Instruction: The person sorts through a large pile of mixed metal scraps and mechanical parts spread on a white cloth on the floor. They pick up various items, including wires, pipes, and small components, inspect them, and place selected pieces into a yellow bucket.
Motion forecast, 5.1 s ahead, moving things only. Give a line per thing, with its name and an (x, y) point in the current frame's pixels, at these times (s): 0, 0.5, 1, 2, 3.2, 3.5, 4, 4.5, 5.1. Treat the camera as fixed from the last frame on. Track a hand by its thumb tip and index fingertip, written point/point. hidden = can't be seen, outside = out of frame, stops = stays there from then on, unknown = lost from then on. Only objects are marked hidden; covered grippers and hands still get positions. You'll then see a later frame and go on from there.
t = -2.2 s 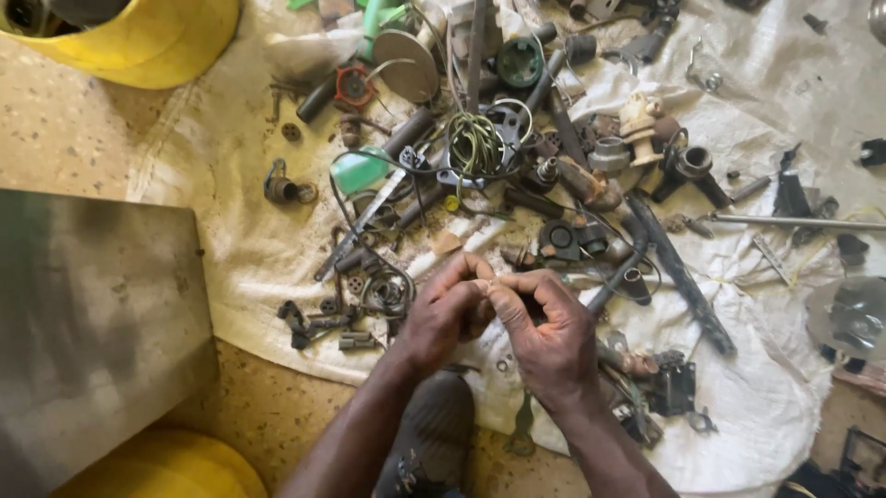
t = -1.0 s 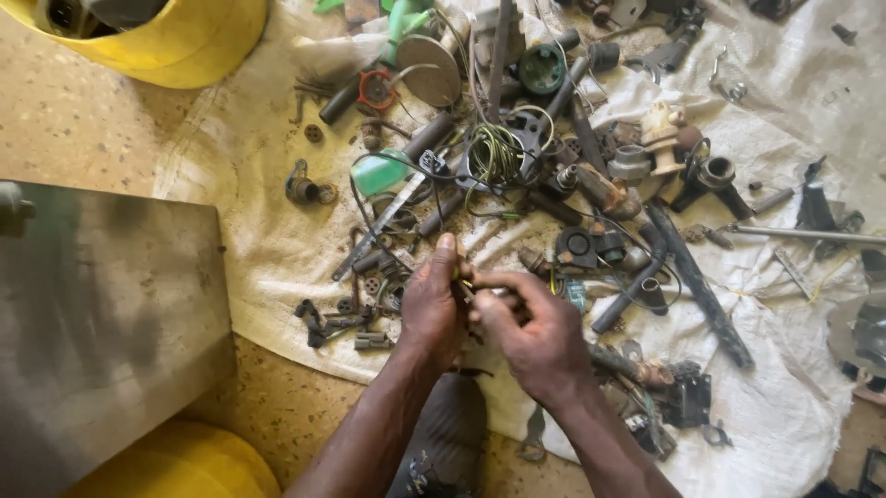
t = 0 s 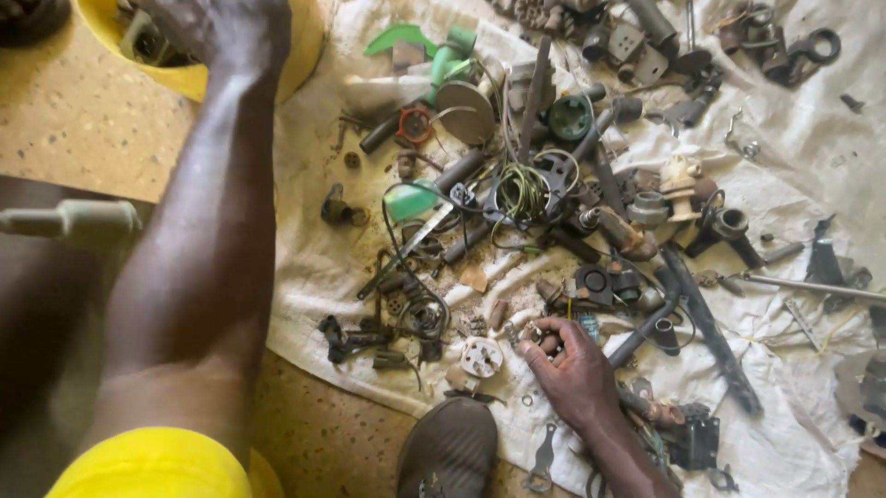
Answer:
coil of green wire: (521, 191) (521, 191) (521, 191) (521, 191) (521, 191) (521, 191) (521, 191) (538, 205) (595, 227)
hacksaw blade: (413, 243) (413, 243) (413, 243) (413, 243) (413, 243) (413, 243) (461, 268) (513, 294) (564, 351)
right hand: (527, 345)/(539, 326) (527, 339)/(539, 323) (530, 339)/(541, 320) (527, 333)/(541, 321) (531, 336)/(544, 324) (532, 333)/(544, 319) (518, 336)/(537, 316) (561, 252)/(558, 260) (619, 292)/(618, 277)

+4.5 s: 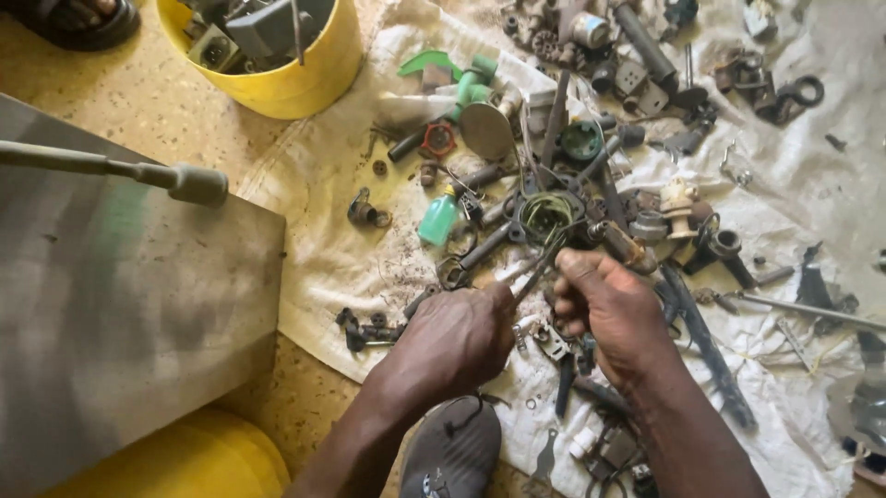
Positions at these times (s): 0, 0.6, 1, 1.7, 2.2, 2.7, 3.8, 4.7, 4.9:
coil of green wire: (548, 219) (600, 243) (607, 182) stops
round metal disc fitting: (486, 130) (486, 130) (486, 130) (486, 130) (486, 130) (486, 130) (486, 130) (486, 130) (504, 134)
hacksaw blade: (529, 285) (572, 336) (625, 329) hidden hidden hidden hidden hidden hidden
left hand: (506, 330)/(498, 332) (511, 317)/(514, 308) (562, 322)/(570, 267) (513, 300)/(501, 266) (509, 299)/(501, 263) (508, 297)/(498, 266) (433, 182)/(424, 156) (483, 159)/(476, 153) (500, 139)/(503, 99)
right hand: (570, 257)/(566, 265) (621, 292)/(620, 281) (621, 340)/(621, 291) outside unknown

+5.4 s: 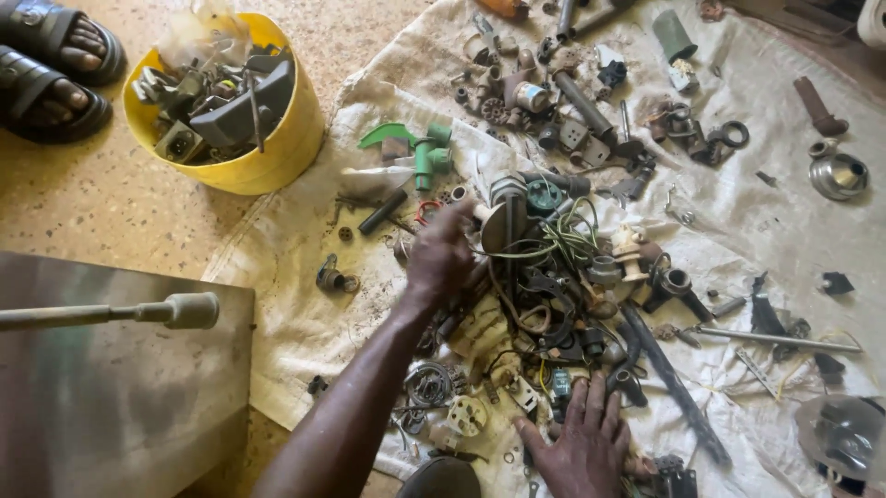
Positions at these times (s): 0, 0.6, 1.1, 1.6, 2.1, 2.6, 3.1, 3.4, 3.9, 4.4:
coil of green wire: (568, 232) (568, 232) (589, 240) (584, 232) stops
red valve handwheel: (429, 213) (444, 251) (441, 260) stops
round metal disc fitting: (496, 228) (500, 225) (545, 222) (540, 211) stops
long dark flat bar: (512, 235) (512, 235) (557, 230) (540, 243) stops
left hand: (452, 224)/(469, 190) (437, 255)/(438, 264) (544, 257)/(524, 213) (477, 238)/(485, 230) (461, 217)/(469, 238) (377, 223)/(382, 212) (361, 201)/(341, 203) (352, 211)/(345, 212) (318, 211)/(322, 219) (320, 235)/(330, 229)

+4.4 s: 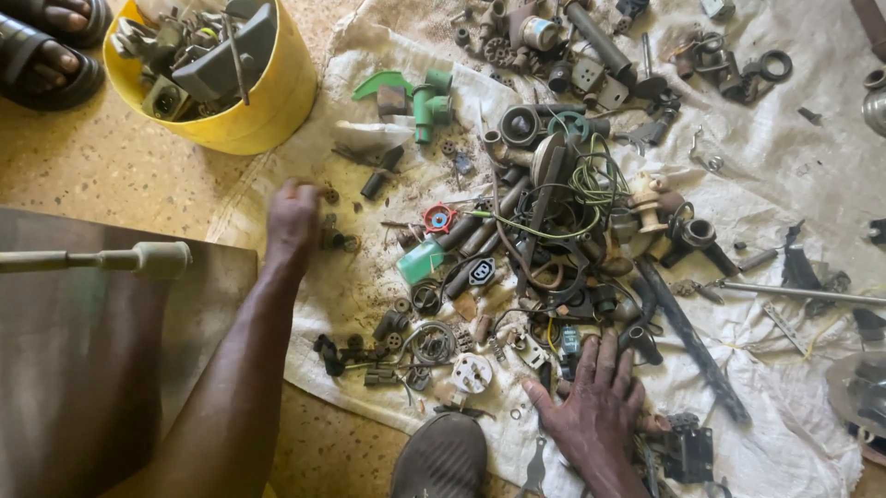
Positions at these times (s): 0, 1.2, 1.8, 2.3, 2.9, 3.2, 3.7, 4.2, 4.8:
left hand: (316, 196)/(328, 190) (392, 242)/(389, 246) (444, 146)/(446, 161) (458, 172)/(457, 185) (438, 221)/(426, 218) (444, 221)/(420, 241) (375, 192)/(373, 190) (429, 222)/(420, 235) (432, 235)/(423, 240)

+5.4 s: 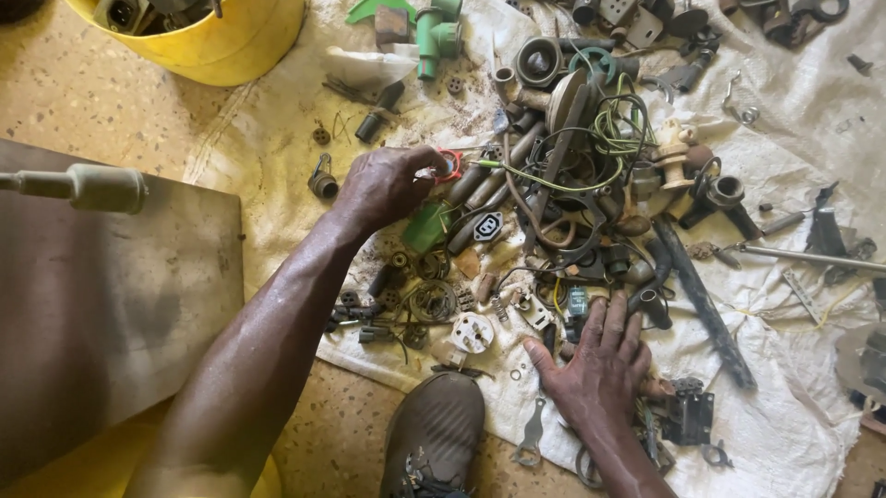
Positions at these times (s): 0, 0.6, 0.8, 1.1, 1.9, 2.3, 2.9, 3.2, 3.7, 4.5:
round white electrical plug: (472, 332) (472, 332) (472, 332) (472, 332) (472, 332) (479, 336) hidden hidden hidden (456, 346)
left hand: (441, 176)/(446, 172) (447, 178)/(432, 172) (459, 162)/(434, 167) (415, 148)/(406, 163) (357, 161)/(344, 190) stops
right hand: (530, 341)/(604, 297) (529, 343)/(603, 296) (529, 342)/(604, 296) (529, 339)/(603, 296) (498, 334)/(535, 307) (380, 367)/(373, 310) (418, 341)/(414, 316) (429, 295)/(429, 265) (431, 296)/(438, 290) (453, 313)/(458, 295)

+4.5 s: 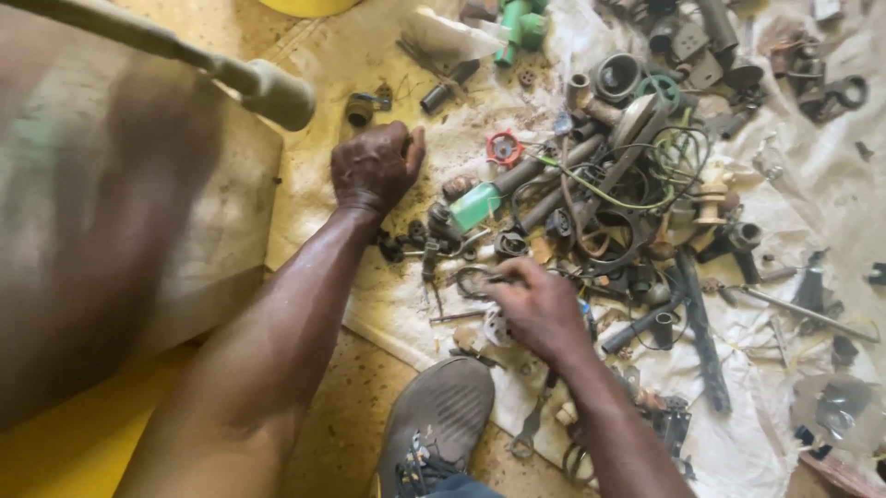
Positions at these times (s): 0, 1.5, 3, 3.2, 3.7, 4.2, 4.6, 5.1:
silver metal ring: (475, 282) (603, 262) stops
handful of small metal bits: hidden (493, 285) (490, 292) (510, 299) (563, 318) (535, 283) (540, 287) (596, 336)
left hand: (420, 130)/(400, 149) (418, 131)/(399, 149) (419, 131)/(399, 150) (415, 129)/(395, 150) (418, 130)/(400, 148) (417, 130)/(399, 148) (421, 129)/(402, 148) (416, 111)/(408, 138)
right hand: (491, 294)/(496, 277) (490, 291)/(488, 277) (489, 304)/(485, 291) (462, 292)/(470, 290) (571, 313)/(568, 304) (528, 281)/(530, 283) (529, 302)/(525, 292) (592, 307)/(588, 308)

